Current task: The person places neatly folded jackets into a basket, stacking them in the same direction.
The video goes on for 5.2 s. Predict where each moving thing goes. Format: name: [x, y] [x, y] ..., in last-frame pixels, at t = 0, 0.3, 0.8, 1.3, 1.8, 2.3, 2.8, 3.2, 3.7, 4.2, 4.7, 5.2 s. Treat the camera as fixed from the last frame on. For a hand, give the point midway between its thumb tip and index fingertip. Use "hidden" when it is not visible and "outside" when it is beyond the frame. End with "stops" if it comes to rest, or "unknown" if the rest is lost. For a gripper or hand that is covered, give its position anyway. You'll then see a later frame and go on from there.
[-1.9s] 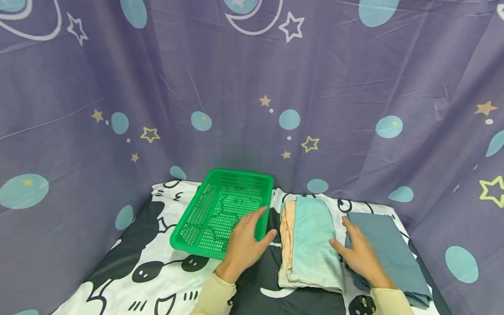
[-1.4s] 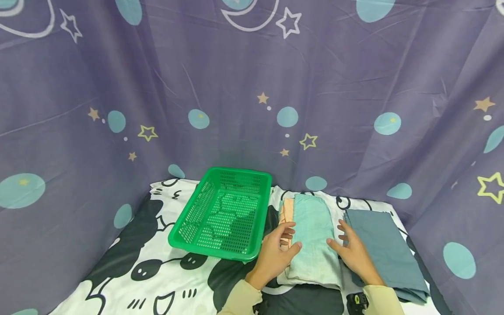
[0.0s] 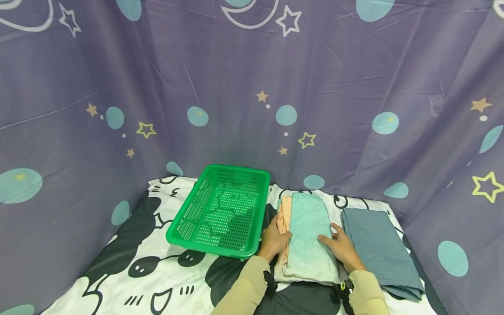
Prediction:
folded mint, peach and white jacket: [307, 237] [307, 238] [307, 238] [307, 237] [308, 237] [309, 236] [308, 233] [307, 230] [304, 226] [296, 219] [289, 210] [279, 203]
left hand: [278, 222] [280, 224] [285, 222] [285, 222] [285, 216] [286, 210] [286, 206] [284, 202] [282, 198] [274, 190] [266, 182] [256, 174]

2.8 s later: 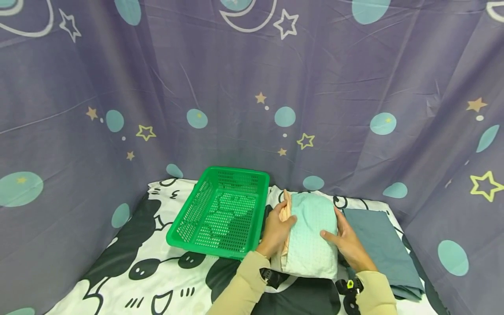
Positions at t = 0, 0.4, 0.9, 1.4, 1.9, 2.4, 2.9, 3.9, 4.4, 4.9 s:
folded mint, peach and white jacket: [308, 234] [306, 230] [303, 227] [296, 219] [288, 211] [278, 204] [265, 200] [243, 198] [237, 200] [234, 201]
left hand: [286, 207] [284, 203] [282, 198] [273, 191] [265, 183] [256, 175] [243, 172] [222, 169] [218, 170] [216, 172]
right hand: [320, 217] [320, 214] [318, 210] [310, 202] [303, 194] [295, 186] [281, 181] [260, 181] [254, 184] [251, 186]

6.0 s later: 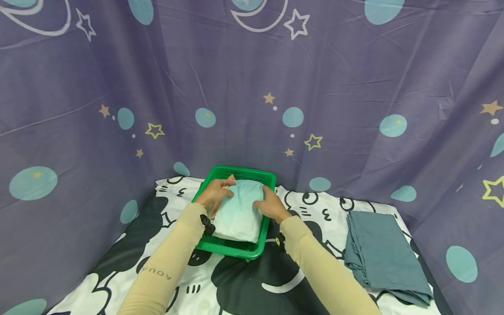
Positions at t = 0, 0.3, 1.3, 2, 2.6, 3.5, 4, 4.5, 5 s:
left hand: [229, 188] [228, 196] [229, 211] [226, 213] [249, 193] [307, 229] [334, 239] [347, 244] [351, 243]
right hand: [253, 193] [248, 201] [241, 220] [241, 219] [278, 211] [362, 231] [393, 239] [404, 243] [404, 246]

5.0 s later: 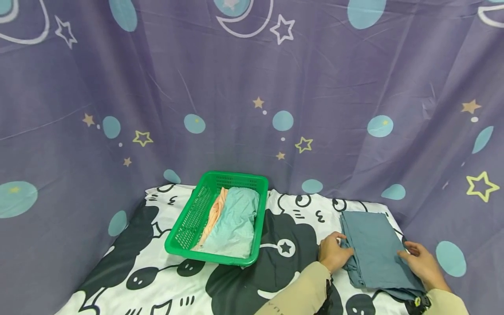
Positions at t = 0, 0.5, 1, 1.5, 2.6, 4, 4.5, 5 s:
folded gray-blue jacket: [377, 254] [377, 254] [376, 253] [375, 254] [370, 248] [345, 228] [338, 225] [331, 221]
left hand: [344, 244] [346, 244] [345, 243] [343, 243] [338, 235] [316, 211] [308, 207] [300, 202]
right hand: [396, 244] [393, 243] [389, 242] [388, 242] [385, 236] [366, 220] [359, 216] [350, 214]

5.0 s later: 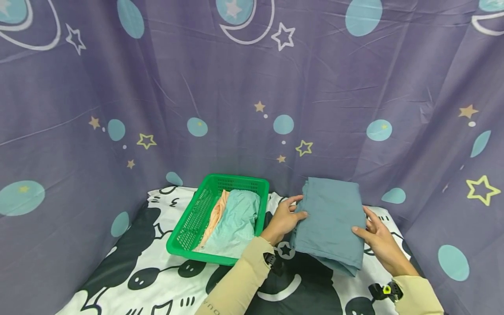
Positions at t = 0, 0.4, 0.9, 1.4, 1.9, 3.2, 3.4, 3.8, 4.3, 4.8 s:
folded gray-blue jacket: [330, 223] [324, 223] [313, 225] [305, 224] [297, 220] [264, 213] [258, 213] [248, 212] [239, 214] [234, 215]
left hand: [300, 204] [295, 204] [285, 207] [277, 205] [267, 201] [236, 196] [230, 195] [222, 195] [214, 196] [209, 197]
right hand: [350, 216] [345, 215] [335, 218] [327, 216] [318, 212] [286, 206] [279, 205] [269, 204] [260, 206] [253, 206]

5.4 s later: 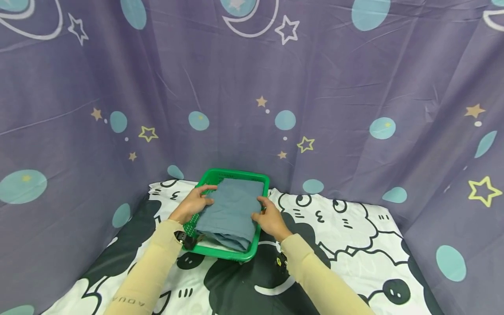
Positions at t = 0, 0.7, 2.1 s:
left hand: [210, 193] [221, 208] [220, 211]
right hand: [249, 205] [246, 209] [242, 213]

